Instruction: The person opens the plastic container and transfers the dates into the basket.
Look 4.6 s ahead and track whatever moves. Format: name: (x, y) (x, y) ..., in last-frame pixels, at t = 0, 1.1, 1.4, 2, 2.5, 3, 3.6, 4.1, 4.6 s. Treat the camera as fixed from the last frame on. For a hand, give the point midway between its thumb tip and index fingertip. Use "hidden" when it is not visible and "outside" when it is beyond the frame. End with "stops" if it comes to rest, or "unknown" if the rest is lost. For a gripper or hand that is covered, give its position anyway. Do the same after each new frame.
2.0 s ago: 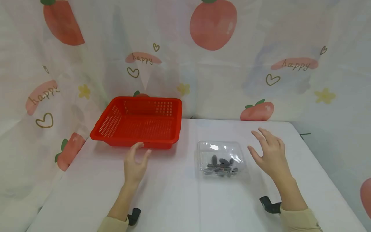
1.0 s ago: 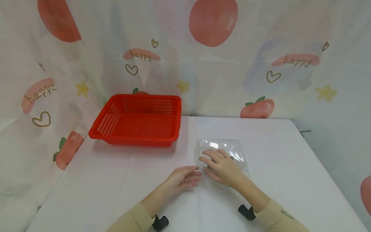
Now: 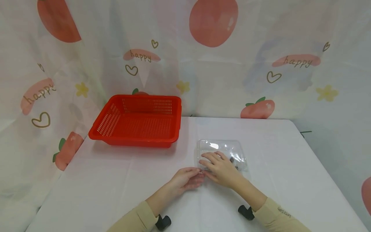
clear plastic clamshell container: (221, 157) (222, 157) (222, 157) (223, 157) (223, 157) (223, 155) (221, 150) stops
right hand: (208, 167) (209, 166) (209, 166) (209, 166) (209, 166) (210, 151) (212, 127) (216, 114) (215, 111)

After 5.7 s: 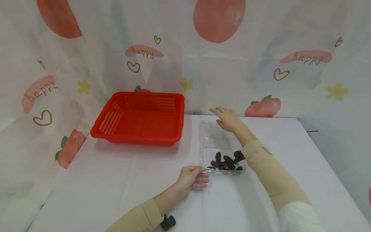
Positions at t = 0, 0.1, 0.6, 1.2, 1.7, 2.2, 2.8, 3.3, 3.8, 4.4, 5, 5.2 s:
dark brown date: (218, 157) (218, 157) (218, 157) (218, 157) (218, 157) (218, 157) (218, 157) (218, 157) (218, 158) (219, 157) (221, 152) (221, 147)
left hand: (212, 168) (212, 168) (212, 168) (212, 168) (212, 168) (211, 168) (219, 152) (226, 154) (224, 156) (224, 153) (228, 150) (226, 146)
right hand: (220, 115) (224, 115) (250, 127) (257, 148) (253, 153) stops

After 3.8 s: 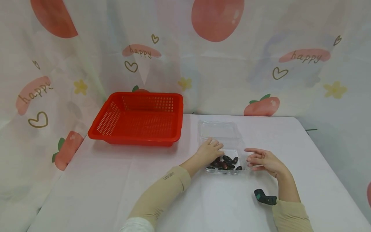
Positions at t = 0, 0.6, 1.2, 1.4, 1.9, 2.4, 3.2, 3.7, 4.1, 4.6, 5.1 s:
dark brown date: (217, 159) (218, 157) (221, 152) (221, 148) (198, 128) (170, 119) (159, 121) (158, 123) (160, 132) stops
left hand: (223, 156) (224, 153) (227, 150) (225, 146) (203, 127) (177, 118) (165, 121) (165, 123) (166, 123) (172, 115) (200, 119)

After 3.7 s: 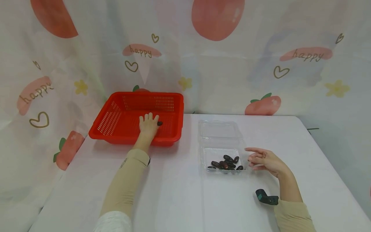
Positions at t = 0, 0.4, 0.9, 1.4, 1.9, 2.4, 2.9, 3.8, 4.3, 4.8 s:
dark brown date: (159, 123) (161, 131) stops
left hand: (165, 122) (166, 122) (173, 114) (201, 119) (226, 141) (238, 155) (235, 156) (234, 158) (235, 157) (236, 151)

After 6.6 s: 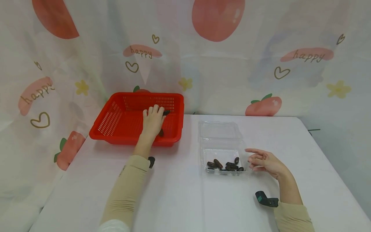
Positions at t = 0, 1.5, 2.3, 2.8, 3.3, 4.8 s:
dark brown date: (166, 113) hidden hidden (146, 129) stops
left hand: (172, 114) (156, 118) (170, 113) (191, 120) (213, 137) (226, 157)

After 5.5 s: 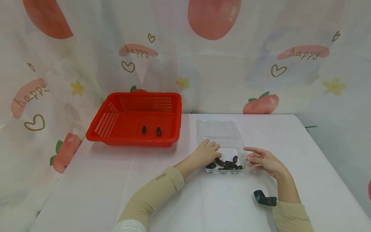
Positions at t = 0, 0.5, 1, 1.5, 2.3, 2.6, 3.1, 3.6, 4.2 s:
long reddish-brown date: (219, 162) (222, 156) (221, 145) (196, 119) (168, 114) (167, 117) (165, 124) (171, 126) hidden
left hand: (223, 159) (226, 154) (223, 145) (199, 121) (173, 115) (172, 119) (172, 120) (175, 117) (200, 122)

